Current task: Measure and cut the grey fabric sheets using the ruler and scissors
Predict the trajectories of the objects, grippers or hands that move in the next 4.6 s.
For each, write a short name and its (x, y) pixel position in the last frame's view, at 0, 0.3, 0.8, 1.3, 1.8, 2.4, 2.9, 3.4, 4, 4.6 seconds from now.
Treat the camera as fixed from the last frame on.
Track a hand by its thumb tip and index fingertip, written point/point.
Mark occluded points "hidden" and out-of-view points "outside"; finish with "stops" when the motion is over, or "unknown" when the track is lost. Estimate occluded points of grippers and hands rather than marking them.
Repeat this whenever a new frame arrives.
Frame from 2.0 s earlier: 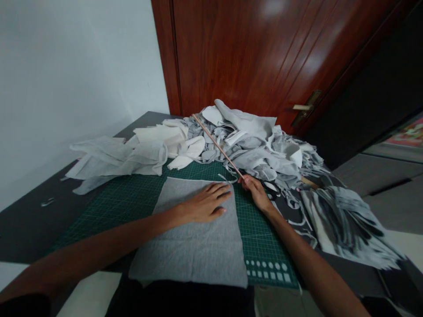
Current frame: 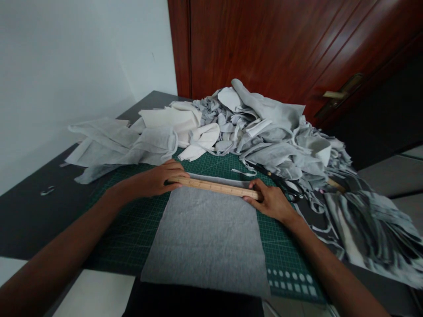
right hand: (245, 197)/(249, 189) (245, 197)/(246, 188) (249, 198)/(247, 185) (252, 193)/(250, 189) stops

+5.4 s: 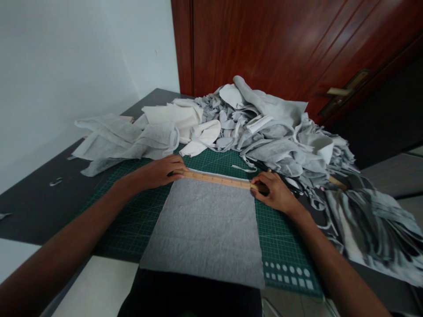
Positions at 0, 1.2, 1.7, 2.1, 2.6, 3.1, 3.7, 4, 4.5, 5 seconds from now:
left hand: (184, 176)/(188, 175) (184, 175)/(188, 174) (184, 175)/(186, 176) (184, 175)/(185, 176) (185, 175)/(186, 176) (184, 174)/(185, 175) (193, 179)/(200, 178) (193, 177)/(200, 177) (195, 182)/(199, 183) (190, 179)/(203, 181)

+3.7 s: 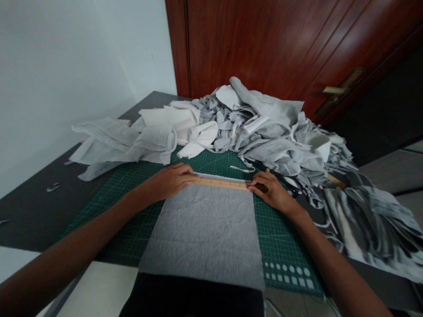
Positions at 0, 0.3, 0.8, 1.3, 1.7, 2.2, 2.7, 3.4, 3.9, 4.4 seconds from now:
pink tailor's chalk: hidden hidden hidden hidden (307, 228) (307, 228) (310, 236) (282, 190) (204, 166) (176, 169)
left hand: (191, 181)/(198, 180) (191, 179)/(198, 178) (194, 184)/(198, 185) (188, 180)/(201, 182) (188, 180)/(199, 181) (188, 183)/(200, 181) (188, 186)/(200, 181) (192, 185)/(201, 180) (203, 197)/(203, 181) (207, 201)/(202, 184)
right hand: (248, 187)/(249, 188) (249, 187)/(249, 188) (248, 188)/(248, 188) (252, 186)/(249, 185) (306, 169)/(297, 169) (305, 225)/(302, 221) (308, 234)/(303, 230) (281, 190)/(280, 186) (200, 166)/(201, 166) (175, 169)/(174, 170)

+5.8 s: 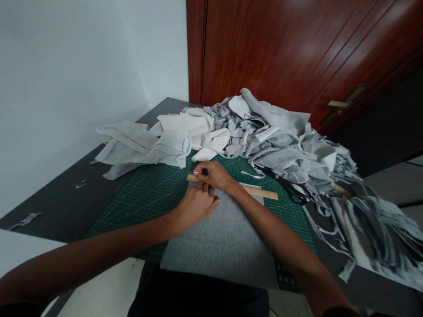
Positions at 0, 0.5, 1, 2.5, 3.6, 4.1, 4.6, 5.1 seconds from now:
pink tailor's chalk: (196, 173) (198, 173) (203, 174) (221, 178) (241, 182) (251, 184) (257, 186) (266, 187)
right hand: (196, 175)/(194, 176) (197, 175)/(196, 176) (203, 176)/(201, 177) (221, 179)/(218, 181) (240, 184)/(238, 186) (250, 186)/(249, 188) (255, 188)/(255, 189) (266, 189)/(264, 191)

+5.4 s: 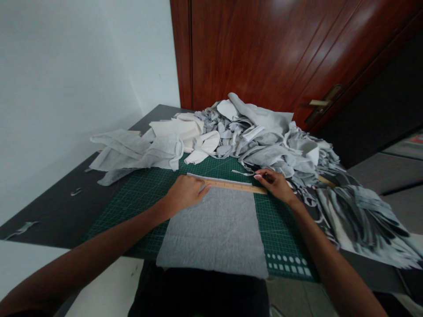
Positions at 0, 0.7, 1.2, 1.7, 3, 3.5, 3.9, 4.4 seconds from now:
left hand: (210, 186)/(201, 187) (199, 178)/(202, 175) (198, 178)/(200, 176) (198, 177)/(200, 176) (210, 185)/(218, 184) (211, 185)/(219, 182) (211, 184)/(217, 183) (210, 183)/(215, 183)
right hand: (256, 177)/(254, 175) (249, 184)/(245, 180) (250, 184)/(248, 184) (251, 185)/(249, 186) (283, 182)/(279, 181) (280, 184)/(276, 181) (282, 187)/(275, 181) (281, 187)/(275, 180)

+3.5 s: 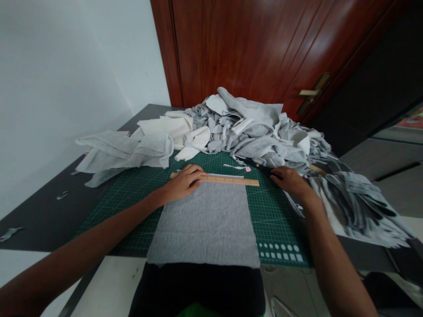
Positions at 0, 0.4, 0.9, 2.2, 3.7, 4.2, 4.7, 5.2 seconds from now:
wooden ruler: (215, 180) (215, 179) (214, 179) (196, 179) stops
grey rectangular fabric sheet: (206, 217) (205, 218) (203, 217) (179, 216) (183, 220) stops
black scissors: (270, 175) (270, 175) (271, 174) (279, 180) hidden (251, 179) stops
left hand: (201, 180)/(209, 178) (201, 179)/(208, 179) (200, 178)/(205, 179) (227, 178)/(227, 179) stops
right hand: (271, 176)/(268, 173) (274, 179)/(267, 173) (273, 179)/(267, 173) (285, 199)/(291, 195) unknown

